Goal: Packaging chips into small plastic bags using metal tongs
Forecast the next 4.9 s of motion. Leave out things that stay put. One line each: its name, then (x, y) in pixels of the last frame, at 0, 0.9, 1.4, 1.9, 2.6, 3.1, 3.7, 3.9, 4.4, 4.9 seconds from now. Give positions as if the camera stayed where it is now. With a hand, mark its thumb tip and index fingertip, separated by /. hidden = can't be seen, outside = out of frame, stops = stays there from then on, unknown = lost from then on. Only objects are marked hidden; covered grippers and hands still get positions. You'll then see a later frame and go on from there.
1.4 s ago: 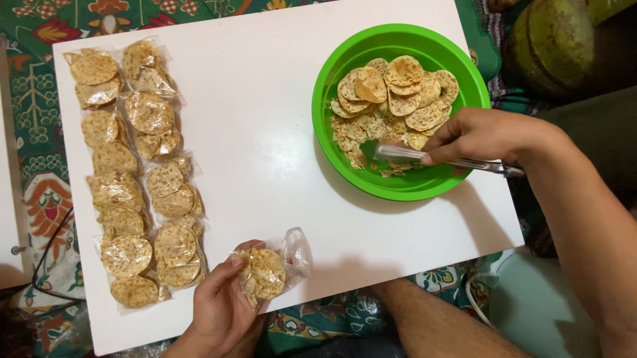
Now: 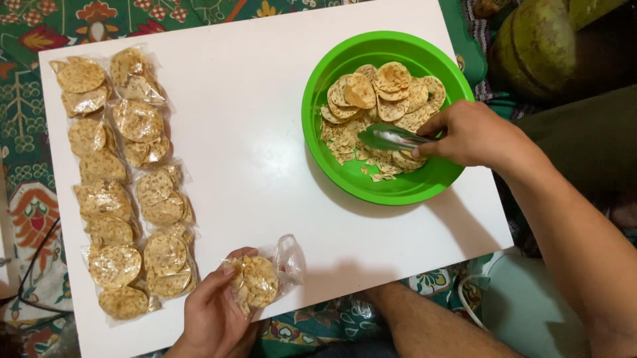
metal tongs: (418, 143) (392, 158) (394, 151) (425, 153) (414, 148) (403, 153) (395, 150) (406, 142) (407, 184) (393, 216)
clear plastic bag of chips: (262, 276) (263, 277) (256, 282) (253, 255) (263, 285) (260, 287) (261, 285) (260, 273) (256, 191) (278, 210)
left hand: (231, 269)/(251, 252) (231, 270)/(253, 252) (229, 275)/(248, 260) (217, 250)/(240, 231) (233, 272)/(255, 257) (228, 276)/(249, 261) (228, 273)/(251, 258) (227, 263)/(248, 249) (226, 185)/(241, 170) (259, 204)/(277, 178)
right hand: (418, 153)/(417, 145) (387, 166)/(388, 155) (388, 157)/(385, 151) (430, 162)/(428, 153) (405, 155)/(401, 142) (414, 157)/(394, 143) (402, 151)/(405, 157) (406, 151)/(406, 141) (415, 199)/(400, 177) (386, 227)/(370, 211)

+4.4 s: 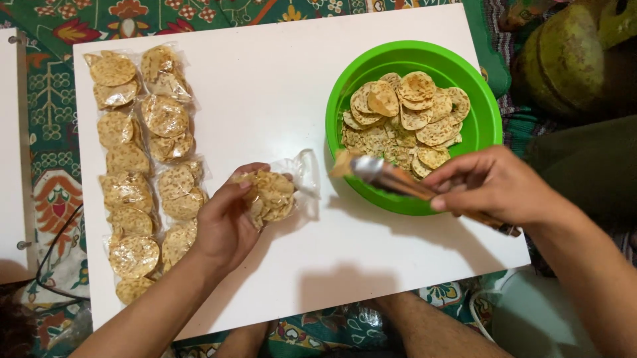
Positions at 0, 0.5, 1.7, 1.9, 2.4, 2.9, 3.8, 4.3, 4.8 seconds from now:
metal tongs: (430, 194) (414, 226) (477, 158) (483, 156) (509, 122) (493, 106) (436, 182) (421, 191) (413, 195)
clear plastic bag of chips: (278, 193) (301, 213) (277, 298) (275, 299) (275, 298) (273, 296) (285, 208) (286, 210) (292, 203)
round speckled chip: (417, 87) (417, 87) (417, 87) (417, 87) (417, 87) (417, 78) (322, 197) (310, 207) (298, 203)
left hand: (249, 185)/(265, 170) (283, 206)/(301, 181) (259, 297)/(279, 268) (255, 292)/(277, 270) (247, 279)/(278, 267) (246, 277)/(277, 265) (265, 208)/(283, 185) (303, 247)/(298, 182) (322, 240)/(304, 175)
right hand: (437, 210)/(422, 187) (408, 236)/(391, 219) (467, 173)/(478, 144) (489, 174)/(495, 156) (524, 129)/(510, 120) (503, 107)/(490, 106) (432, 190)/(431, 180) (415, 201)/(412, 192) (399, 218)/(387, 197)

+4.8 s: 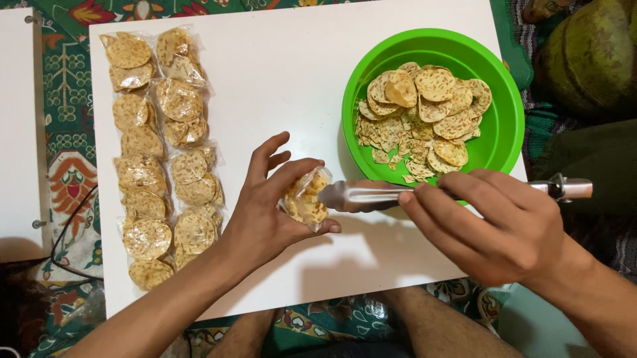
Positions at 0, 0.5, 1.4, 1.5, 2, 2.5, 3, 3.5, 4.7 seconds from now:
metal tongs: (438, 194) (428, 189) (426, 190) (427, 189) (435, 186) (471, 177) (453, 154) (470, 134) (470, 134)
clear plastic bag of chips: (307, 197) (315, 195) (324, 196) (325, 192) (314, 189) (309, 212) (303, 222) (319, 254) (341, 262)
left hand: (335, 235)/(320, 169) (326, 226)/(315, 151) (342, 221)/(346, 173) (349, 218)/(346, 171) (343, 221)/(334, 167) (331, 239)/(324, 199) (324, 249)/(312, 209) (339, 284)/(325, 244) (337, 279)/(346, 270)
right hand: (421, 216)/(408, 194) (398, 204)/(386, 191) (384, 209)/(383, 192) (375, 209)/(381, 191) (409, 198)/(392, 186) (447, 188)/(447, 156) (443, 187)/(448, 125) (346, 286)/(342, 247) (359, 265)/(346, 260)

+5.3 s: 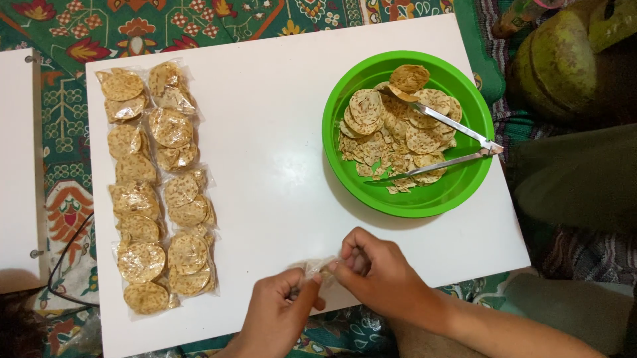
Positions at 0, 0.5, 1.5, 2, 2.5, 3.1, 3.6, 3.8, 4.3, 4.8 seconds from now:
metal tongs: (445, 142) (445, 142) (445, 142) (441, 144) (432, 154) (482, 159) (475, 145) (475, 146) (452, 141) (469, 167)
clear plastic bag of chips: (318, 271) (343, 259) (305, 279) (269, 295) (275, 290) (278, 288) (278, 289) (279, 287) (279, 285) (269, 261)
round speckled chip: hidden hidden hidden hidden hidden (418, 141) (418, 141) (403, 134) (389, 122) (386, 149)
left hand: (318, 276)/(328, 294) (280, 253)/(292, 267) (288, 280)/(295, 251) (235, 300)/(259, 267) (242, 292)/(262, 264) (250, 291)/(266, 263) (250, 291)/(267, 264) (248, 291)/(266, 263) (242, 290)/(268, 264) (237, 279)/(253, 247)
right hand: (332, 266)/(346, 263) (339, 289)/(352, 298) (363, 265)/(363, 244) (430, 182)/(452, 104) (414, 185)/(437, 130) (484, 163)/(502, 181) (469, 148)/(508, 170) (474, 161)/(493, 159) (453, 151)/(471, 161) (477, 181)/(487, 175)

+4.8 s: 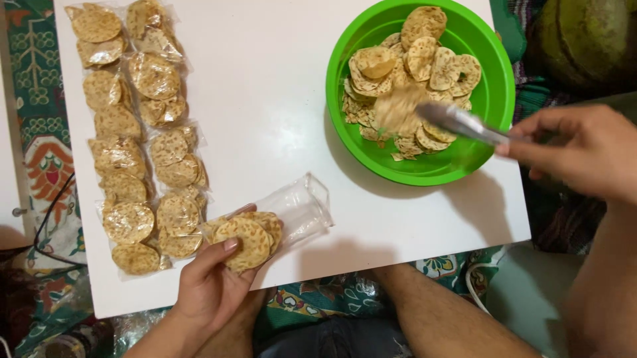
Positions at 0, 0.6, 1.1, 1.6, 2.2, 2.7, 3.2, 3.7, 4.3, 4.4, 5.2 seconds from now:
metal tongs: (488, 134) (431, 192) (415, 206) (397, 205) (390, 214) (395, 228) (387, 225) (440, 207) (459, 125) (462, 128) (468, 119)
clear plastic bag of chips: (269, 227) (265, 229) (267, 237) (276, 236) (276, 233) (278, 242) (282, 242) (274, 242) (278, 242) (281, 243) (283, 246)
round speckled chip: (400, 109) (333, 184) (316, 210) (308, 202) (303, 210) (304, 228) (302, 225) (296, 231) (299, 230) (303, 231) (303, 235)
left hand: (236, 244)/(252, 212) (238, 246)/(251, 210) (242, 255)/(248, 219) (233, 257)/(266, 222) (236, 261)/(266, 210) (238, 260)/(270, 216) (227, 248)/(280, 223) (216, 246)/(268, 218) (231, 240)/(273, 220) (236, 240)/(277, 221) (235, 244)/(276, 222)
right hand: (498, 148)/(508, 143) (445, 213)/(447, 200) (434, 227)/(429, 212) (414, 224)/(418, 203) (408, 233)/(416, 212) (416, 249)/(412, 229) (403, 250)/(406, 228) (464, 239)/(458, 201) (446, 136)/(489, 136) (445, 142)/(494, 136) (448, 135)/(484, 117)

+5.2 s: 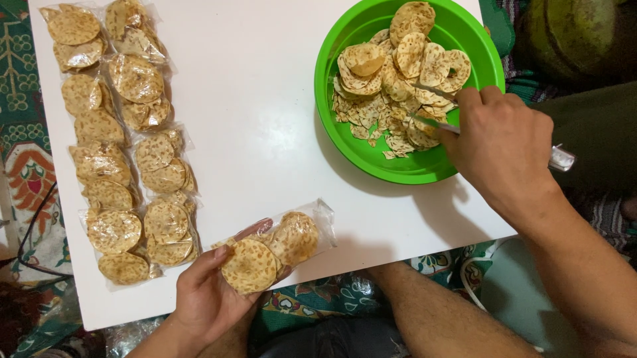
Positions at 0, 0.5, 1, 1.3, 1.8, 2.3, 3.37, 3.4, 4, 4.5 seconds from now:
metal tongs: (458, 114) (488, 70) (481, 97) (451, 99) (476, 121) (416, 88) (417, 92) (413, 87) (452, 82) (469, 80)
right hand: (438, 130)/(473, 112) (481, 79)/(504, 77) (475, 104)/(497, 97) (438, 101)/(454, 100) (455, 159)/(464, 92) (409, 144)/(413, 53) (418, 146)/(406, 59) (414, 143)/(400, 57) (431, 106)/(432, 67) (446, 132)/(458, 42)

